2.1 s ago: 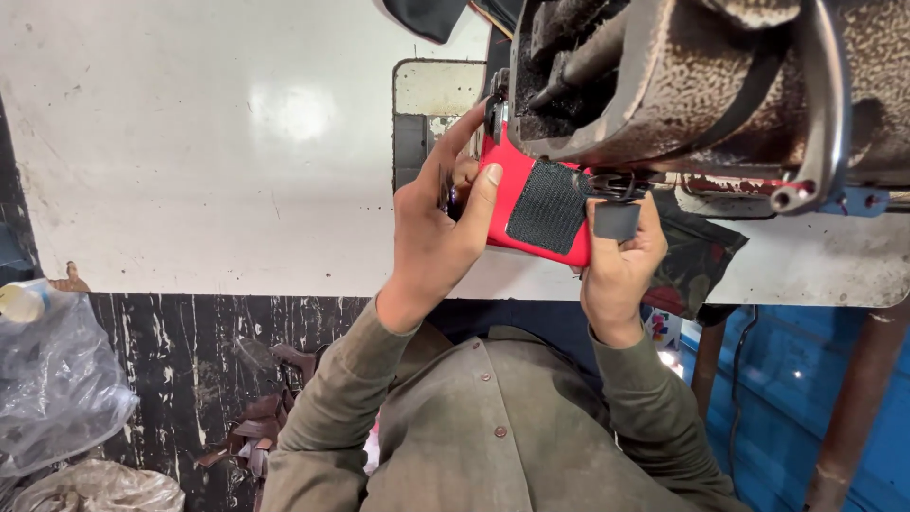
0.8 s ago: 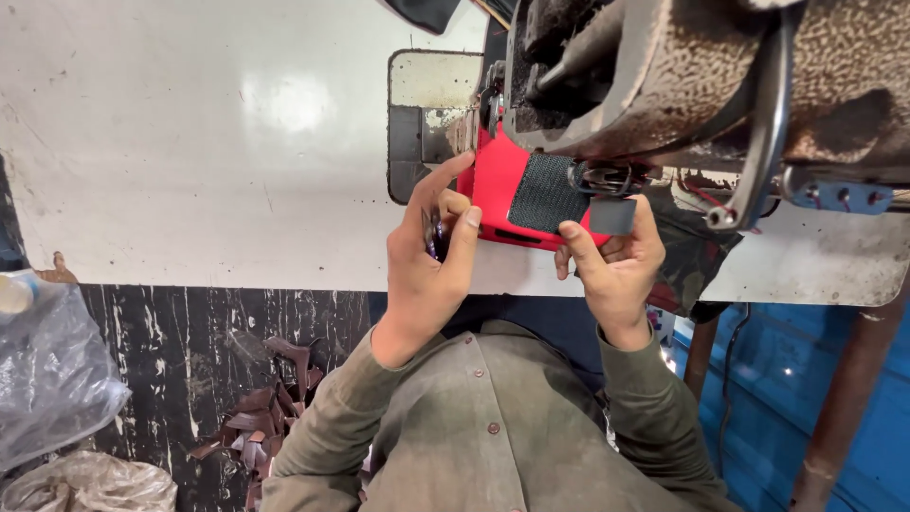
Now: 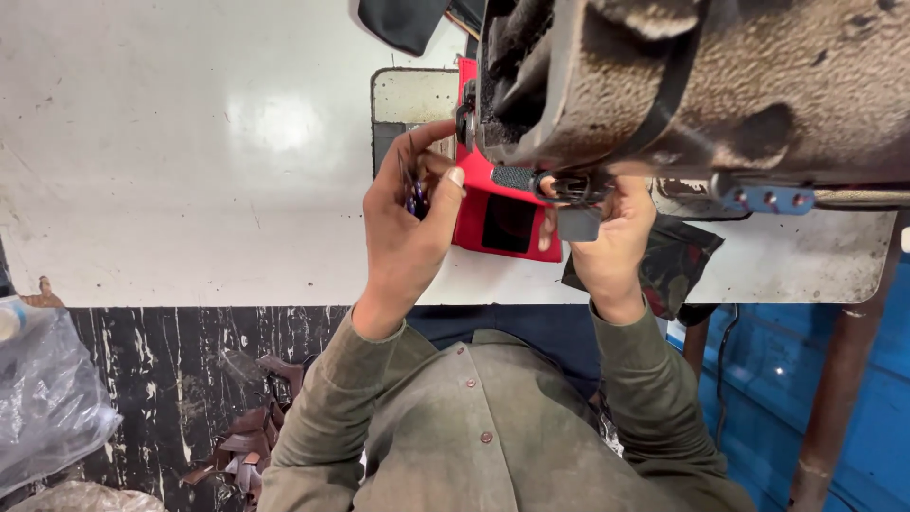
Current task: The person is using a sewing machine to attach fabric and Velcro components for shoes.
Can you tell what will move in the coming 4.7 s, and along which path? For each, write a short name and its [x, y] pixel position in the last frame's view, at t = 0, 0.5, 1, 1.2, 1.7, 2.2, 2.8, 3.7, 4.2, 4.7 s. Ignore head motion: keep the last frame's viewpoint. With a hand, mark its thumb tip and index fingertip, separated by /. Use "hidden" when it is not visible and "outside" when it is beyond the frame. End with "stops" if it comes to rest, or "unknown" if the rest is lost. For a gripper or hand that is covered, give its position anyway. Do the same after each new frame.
red fabric piece with black Velcro patch: [500, 171] [472, 76] [476, 71] [473, 59] [432, 69] [414, 77] [413, 76] [414, 66] [397, 158] [396, 132]
thread snips with purple handle: [414, 188] [407, 148] [408, 133] [402, 122] [402, 168] [406, 186] [398, 183] [335, 168] [395, 235] [396, 210]
left hand: [456, 177]/[449, 129] [451, 137]/[453, 96] [449, 118]/[450, 73] [445, 102]/[449, 62] [445, 139]/[436, 131] [450, 147]/[442, 137] [442, 142]/[436, 137] [378, 134]/[371, 108] [446, 213]/[432, 178] [448, 186]/[433, 148]
right hand: [558, 193]/[576, 168] [554, 183]/[558, 166] [559, 173]/[567, 155] [564, 166]/[574, 152] [528, 180]/[531, 151] [492, 200]/[479, 145] [506, 196]/[479, 142] [508, 199]/[483, 148] [519, 204]/[487, 147] [521, 204]/[489, 148]

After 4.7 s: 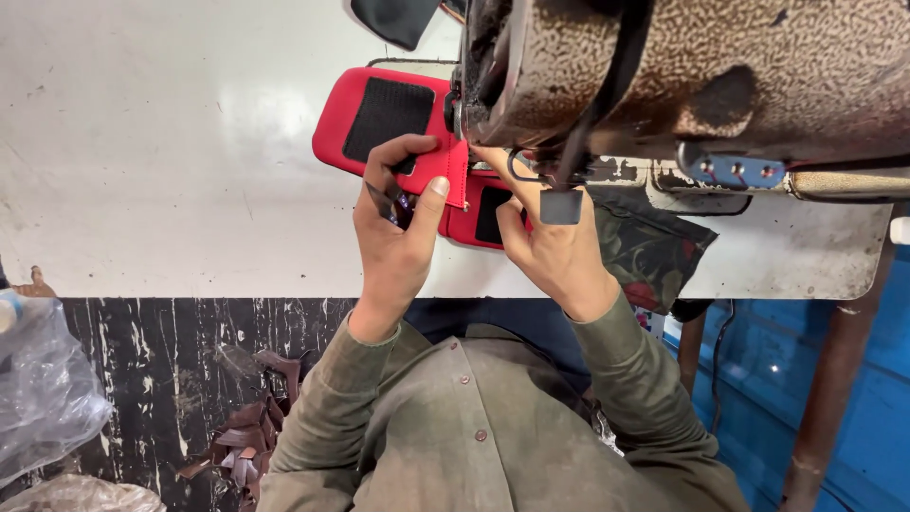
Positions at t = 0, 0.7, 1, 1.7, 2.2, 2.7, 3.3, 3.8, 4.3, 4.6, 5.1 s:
red fabric piece with black Velcro patch: [390, 128] [389, 90] [385, 72] [384, 68] [385, 58] [390, 52] [431, 206] [515, 205] [516, 195] [516, 185] [498, 170]
thread snips with purple handle: [390, 206] [394, 166] [390, 143] [393, 141] [395, 136] [398, 131] [393, 127] [405, 243] [397, 223] [399, 211] [400, 157]
left hand: [442, 182]/[427, 144] [448, 139]/[434, 104] [441, 117]/[431, 86] [441, 110]/[427, 80] [441, 112]/[430, 80] [442, 110]/[436, 78] [422, 119]/[428, 105] [441, 219]/[438, 179] [439, 198]/[440, 167] [443, 190]/[443, 159] [445, 145]/[445, 118]
right hand: [515, 201]/[482, 144] [515, 199]/[486, 150] [515, 200]/[487, 161] [510, 204]/[492, 145] [512, 207]/[491, 146] [517, 206]/[503, 159] [504, 254]/[528, 181] [536, 245]/[563, 208] [541, 231]/[567, 196] [542, 218]/[567, 196] [547, 189]/[571, 156]

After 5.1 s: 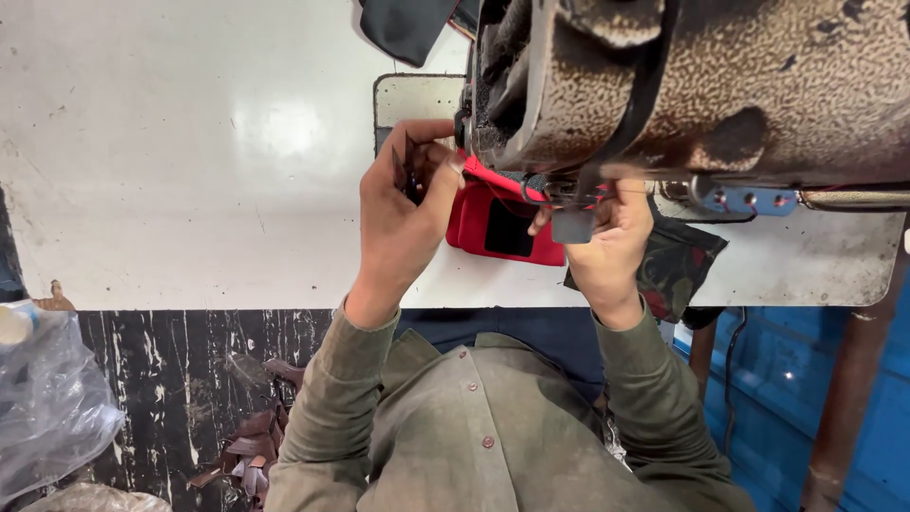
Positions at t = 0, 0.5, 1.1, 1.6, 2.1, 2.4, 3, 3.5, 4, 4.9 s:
red fabric piece with black Velcro patch: [509, 182] [467, 64] [441, 58] [414, 89] [425, 81] [415, 85] [408, 177] [402, 174] [409, 154] [371, 94]
thread snips with purple handle: [412, 171] [402, 151] [400, 159] [404, 188] [408, 175] [406, 172] [400, 248] [397, 246] [412, 227] [401, 152]
left hand: [456, 158]/[457, 133] [451, 133]/[449, 110] [452, 140]/[450, 113] [451, 152]/[448, 132] [456, 146]/[454, 129] [446, 143]/[449, 127] [451, 231]/[442, 200] [445, 223]/[439, 191] [460, 201]/[448, 161] [444, 141]/[444, 124]
right hand: [557, 199]/[581, 168] [544, 192]/[552, 172] [671, 214]/[684, 198] unknown

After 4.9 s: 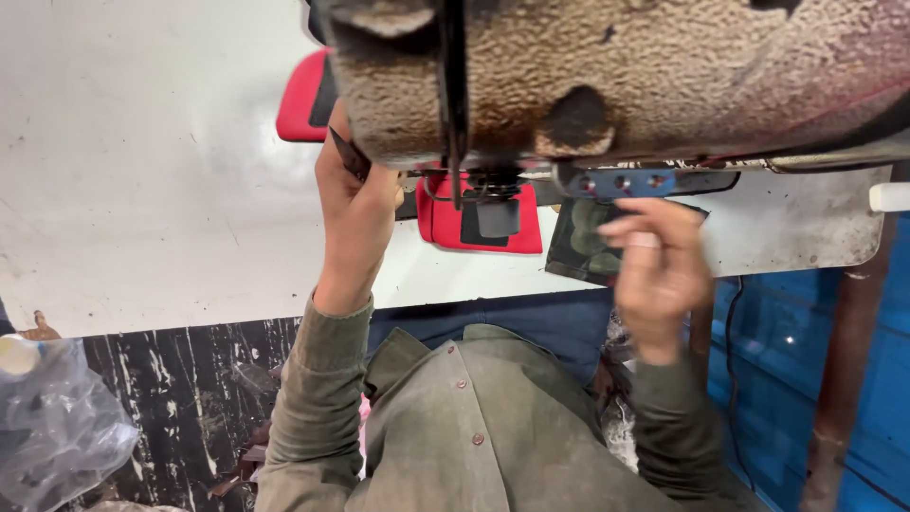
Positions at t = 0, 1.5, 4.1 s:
red fabric piece with black Velcro patch: [310, 97] hidden [316, 64]
red fabric piece with black Velcro patch: [481, 222] [514, 241] [335, 122]
thread snips with purple handle: [350, 154] [441, 286] [361, 194]
left hand: [394, 137]/[391, 120] [459, 269]/[447, 238] [406, 162]/[399, 137]
right hand: [654, 236]/[649, 207] [521, 265]/[532, 214] outside/[894, 227]

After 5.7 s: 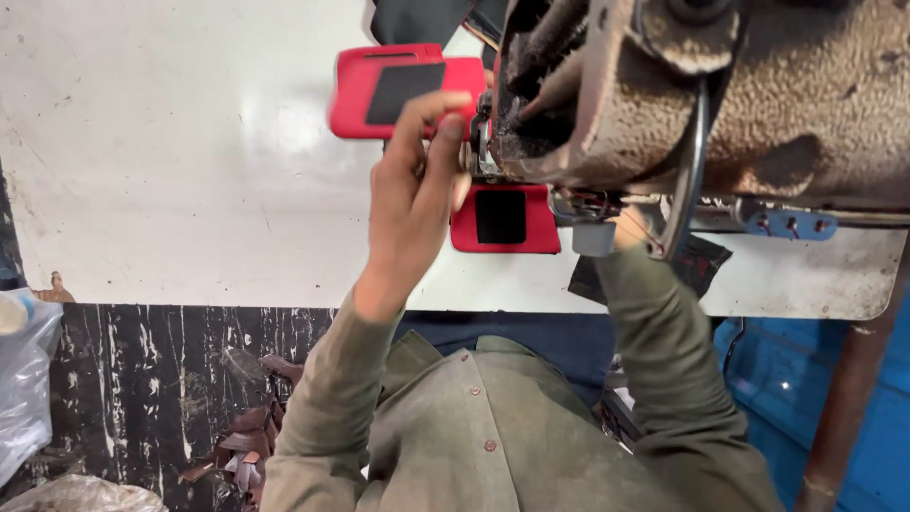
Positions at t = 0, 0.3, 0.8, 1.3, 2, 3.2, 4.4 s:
red fabric piece with black Velcro patch: [387, 55] [356, 41] outside hidden hidden hidden hidden
red fabric piece with black Velcro patch: [405, 97] [318, 83] [421, 127] [411, 220] [434, 219] [532, 214] [499, 170]
thread snips with purple handle: hidden hidden hidden hidden [364, 194] [434, 207] [432, 200]
left hand: [451, 126]/[459, 101] [443, 57]/[437, 35] [440, 37]/[437, 53] [415, 190]/[406, 133] [433, 174]/[420, 138] [475, 181]/[463, 131] [472, 181]/[466, 131]
right hand: [593, 132]/[571, 125] [544, 4]/outside [448, 93]/[418, 92] [509, 234]/[499, 208] [483, 251]/[469, 261] [557, 230]/[575, 213] [557, 196]/[557, 192]

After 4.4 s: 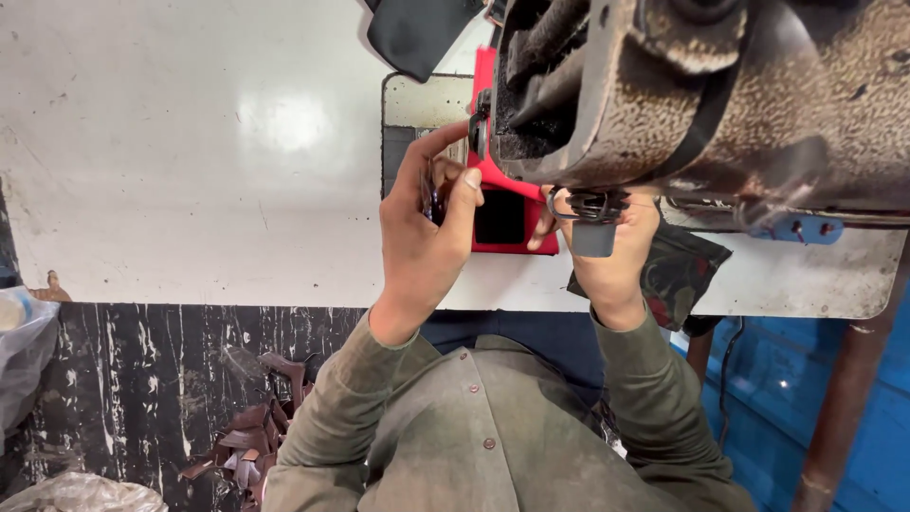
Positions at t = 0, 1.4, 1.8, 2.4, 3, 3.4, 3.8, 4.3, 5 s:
red fabric piece with black Velcro patch: [498, 168] [489, 55] [444, 64] [431, 71] [403, 177] [403, 151] [400, 116] [401, 85] [412, 54]
thread snips with purple handle: [431, 196] [424, 111] [397, 168] [412, 175] [400, 253] [406, 231] [406, 198] [410, 163] [419, 144]
left hand: [471, 178]/[466, 129] [470, 100]/[472, 57] [447, 145]/[443, 129] [457, 145]/[451, 130] [451, 233]/[443, 207] [454, 205]/[444, 177] [454, 168]/[446, 136] [460, 135]/[453, 104] [468, 117]/[467, 98]
right hand: [555, 195]/[555, 191] [564, 186]/[571, 159] [554, 198]/[585, 177] [528, 215]/[513, 173] [528, 213]/[510, 172] [537, 213]/[510, 170] [534, 212]/[512, 179] [532, 212]/[522, 192] [535, 218]/[525, 194]

